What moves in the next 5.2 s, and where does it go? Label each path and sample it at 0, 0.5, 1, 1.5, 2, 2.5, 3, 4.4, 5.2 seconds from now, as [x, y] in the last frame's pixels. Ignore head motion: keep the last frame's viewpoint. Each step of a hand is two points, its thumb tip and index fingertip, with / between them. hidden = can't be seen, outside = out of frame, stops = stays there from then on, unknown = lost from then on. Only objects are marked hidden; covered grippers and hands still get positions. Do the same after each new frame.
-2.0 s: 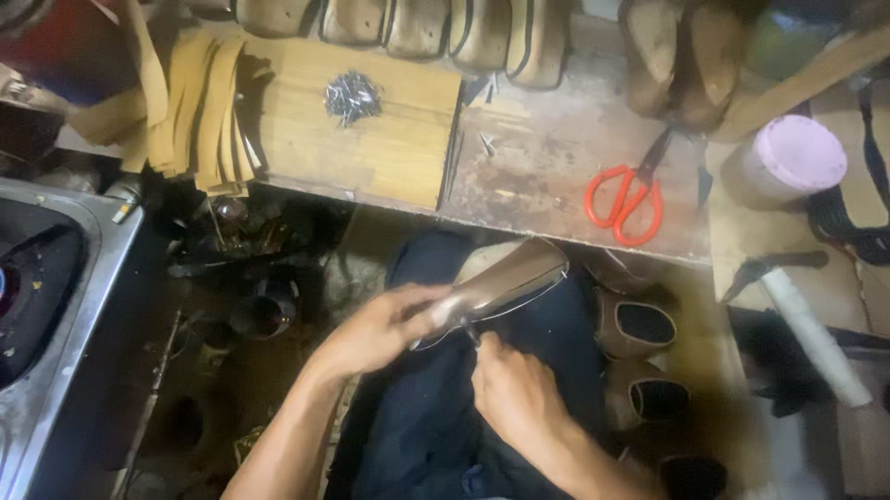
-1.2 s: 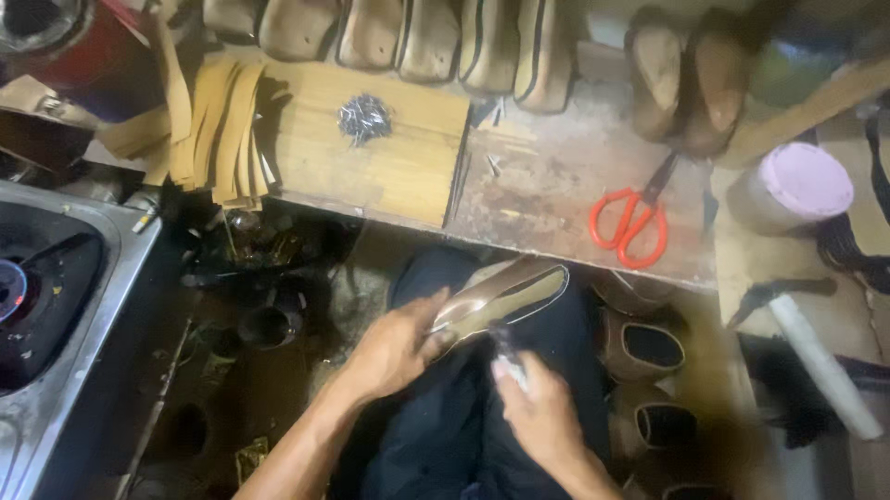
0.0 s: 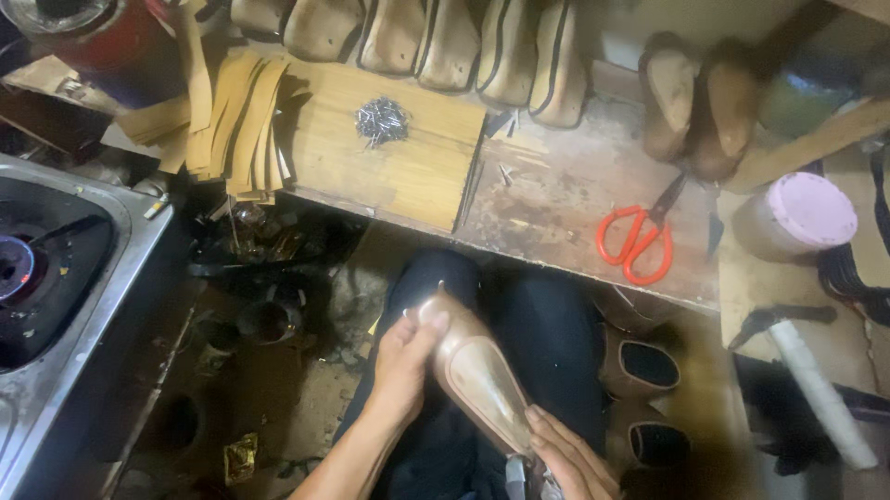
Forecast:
brown leather shoe on a last: [480, 378] [374, 283] outside [323, 347] [519, 420] [543, 433] [507, 397] [537, 427] [541, 431]
metal lasting pliers with white-wrapped handles: [531, 481] [475, 354] outside [433, 295] [583, 410] [599, 417] [586, 332] [574, 373] [605, 394]
left hand: [439, 322]/[447, 315] [415, 306]/[438, 287] [402, 302]/[428, 287] [165, 342]/[271, 268] [538, 399]/[529, 328] [565, 414]/[559, 342] [518, 360]/[517, 322] [567, 400]/[561, 337] [566, 388]/[560, 339]
right hand: [551, 460]/[542, 430] [450, 334]/[457, 293] [64, 257]/outside [408, 329]/[405, 294] [582, 432]/[567, 409] [617, 445]/[593, 394] [590, 350]/[572, 326] [629, 428]/[589, 366] [620, 427]/[590, 366]

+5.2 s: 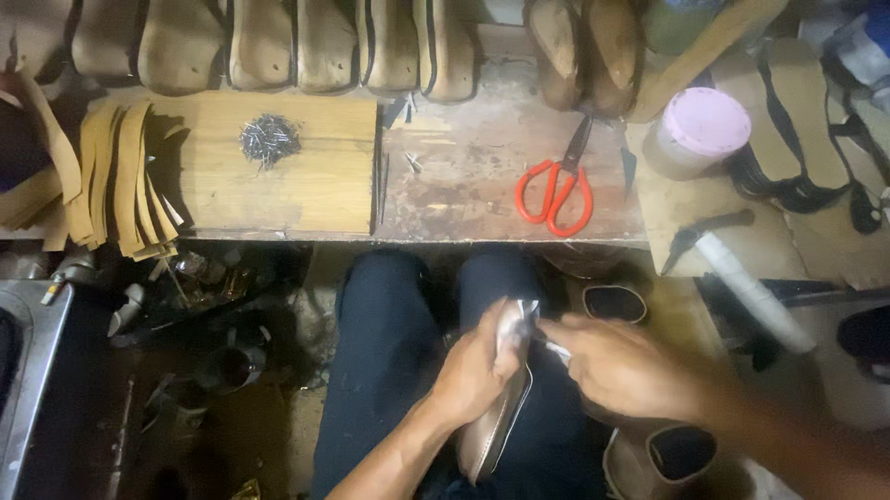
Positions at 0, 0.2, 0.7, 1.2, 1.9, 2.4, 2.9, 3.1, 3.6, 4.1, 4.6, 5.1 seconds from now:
metal lasting pliers with white-wrapped handles: [548, 343] [521, 328] [547, 334] [546, 304] [556, 351] [537, 325] [550, 334] [541, 332] [555, 340] [556, 344] [537, 352] [545, 360]
left hand: [511, 348]/[500, 300] [505, 345]/[501, 293] [489, 326]/[488, 298] [498, 344]/[496, 303] [513, 346]/[506, 300] [500, 323]/[503, 295] [512, 341]/[505, 306] [499, 326]/[504, 294] [516, 344]/[513, 310] [513, 341]/[510, 309] [501, 329]/[507, 304] [508, 342]/[508, 301]
right hand: [568, 371]/[529, 319] [581, 364]/[538, 315] [536, 344]/[535, 318] [536, 330]/[544, 323] [576, 370]/[542, 334] [581, 352]/[548, 310] [574, 355]/[548, 317] [574, 355]/[549, 312] [576, 362]/[551, 324] [567, 364]/[552, 340] [544, 371]/[536, 323] [553, 382]/[546, 335]

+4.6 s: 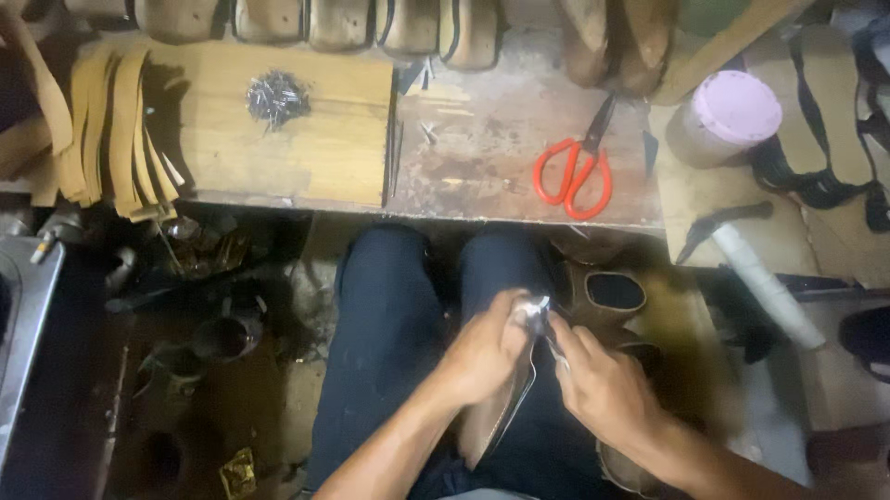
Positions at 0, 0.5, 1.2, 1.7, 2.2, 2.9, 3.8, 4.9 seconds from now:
brown leather shoe on a last: [499, 390] [505, 395] [501, 397] [503, 403] [515, 411] [493, 411] [472, 400] [488, 364]
metal lasting pliers with white-wrapped handles: [551, 342] [559, 351] [551, 358] [559, 368] [582, 380] [538, 402] [511, 470] [475, 408]
hammer with white handle: [758, 274] [758, 274] [758, 274] [758, 274] [758, 274] [758, 274] [758, 274] [601, 330]
left hand: [519, 317]/[523, 293] [525, 331]/[526, 290] [521, 327]/[524, 295] [523, 346]/[529, 307] [530, 361]/[530, 319] [492, 372]/[506, 326] [433, 347]/[457, 309] [495, 305]/[502, 284]
right hand: [557, 361]/[552, 313] [566, 372]/[561, 325] [551, 380]/[553, 348] [561, 385]/[564, 350] [589, 413]/[558, 356] [538, 421]/[540, 374] [484, 489]/[497, 415] [560, 324]/[563, 299]

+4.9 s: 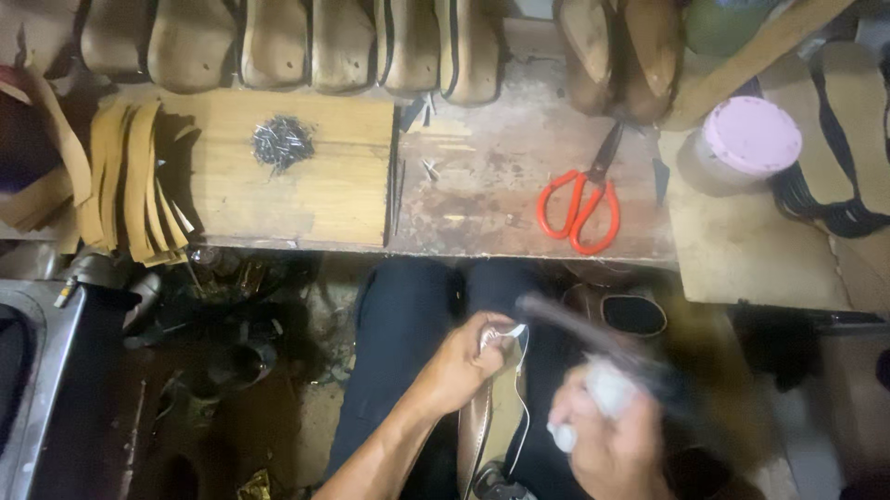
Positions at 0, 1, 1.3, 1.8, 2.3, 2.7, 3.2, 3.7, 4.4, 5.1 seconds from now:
brown leather shoe on a last: [494, 410] [478, 399] [485, 392] [480, 386] [482, 391] [482, 394] [482, 390] [480, 388] [488, 406] [488, 467]
hammer with white handle: [605, 389] [524, 353] [613, 424] [547, 356] [538, 339] [533, 357] [630, 431] [642, 386] [626, 342] [706, 320]
left hand: [501, 348]/[508, 324] [451, 292]/[499, 307] [449, 284]/[506, 309] [443, 281]/[498, 301] [439, 280]/[506, 303] [432, 279]/[502, 298] [436, 281]/[502, 300] [440, 279]/[502, 298] [493, 325]/[508, 329] [502, 436]/[507, 380]
right hand: [561, 383]/[565, 355] [514, 366]/[526, 339] [605, 411]/[622, 346] [531, 367]/[536, 344] [531, 375]/[529, 351] [527, 381]/[527, 358] [561, 401]/[562, 360] [520, 373]/[532, 328] [620, 375]/[630, 330] [690, 366]/[697, 310]

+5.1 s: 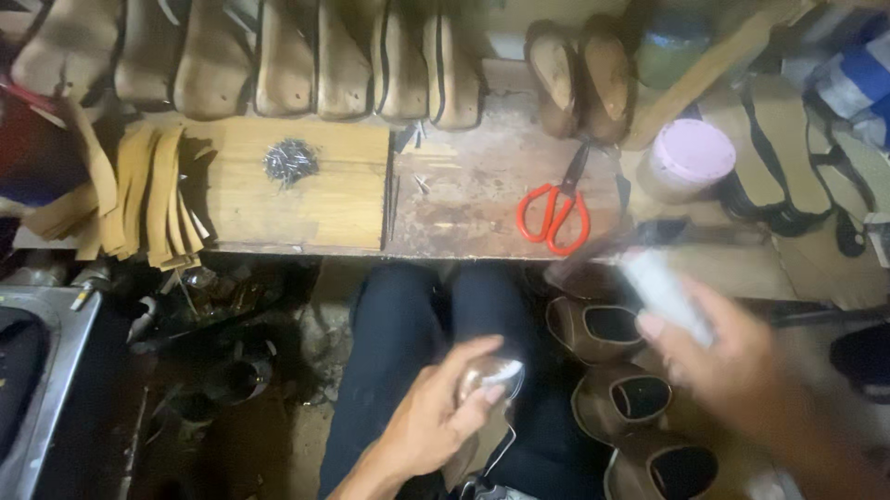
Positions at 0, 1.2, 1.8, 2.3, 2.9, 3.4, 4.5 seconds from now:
brown leather shoe on a last: [484, 424] [469, 418] [492, 419] [527, 417] [487, 392] [442, 332] [460, 359]
metal lasting pliers with white-wrapped handles: [487, 490] [492, 493] [552, 441] [581, 430] [534, 404] [477, 329] [511, 363]
hammer with white handle: [665, 294] [721, 260] stops
left hand: [495, 393]/[498, 350] [470, 380]/[466, 329] [504, 407]/[498, 359] [534, 430]/[521, 371] [501, 401]/[488, 351] [411, 324]/[428, 278] [462, 371]/[457, 317]
right hand: [654, 334]/[658, 289] [508, 497]/[504, 489] [556, 486]/[525, 444] [592, 462]/[575, 449] [530, 419]/[525, 386] [496, 349]/[480, 303] [553, 401]/[496, 341]

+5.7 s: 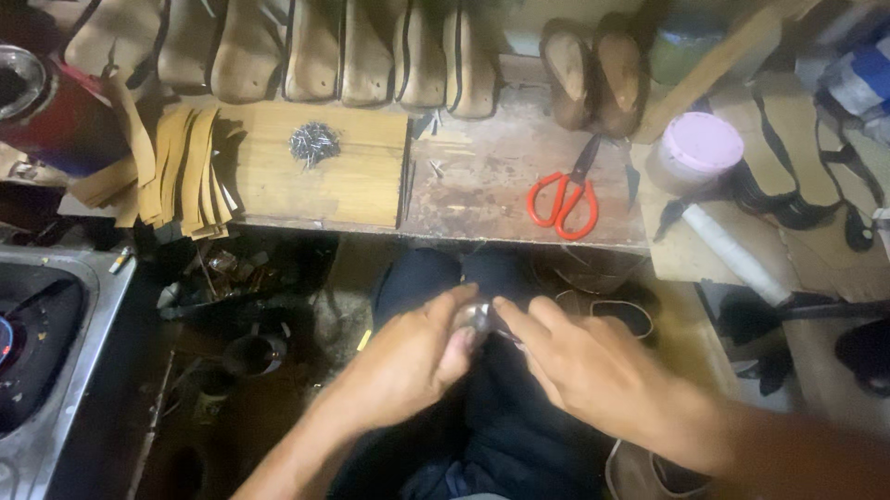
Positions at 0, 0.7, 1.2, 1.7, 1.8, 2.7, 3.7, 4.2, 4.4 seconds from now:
brown leather shoe on a last: [469, 331] [461, 334] [460, 340] [455, 338] [453, 341] [458, 347] stops
metal lasting pliers with white-wrapped handles: [503, 331] [494, 340] [486, 357] [469, 352] [475, 360] [466, 382] [463, 422] [475, 437] [471, 434]
left hand: [466, 336]/[471, 285] [454, 325]/[460, 290] [448, 327]/[452, 299] [445, 322]/[451, 295] [445, 324]/[449, 296] [439, 351]/[447, 318] [441, 386]/[446, 346] [442, 403]/[449, 351] [446, 398]/[454, 351]
right hand: [534, 361]/[505, 304] [518, 365]/[491, 310] [495, 377]/[484, 323] [475, 368]/[474, 327] [489, 388]/[479, 329] [468, 400]/[466, 353] [467, 441]/[461, 387] [464, 461]/[462, 412] [471, 452]/[465, 398]

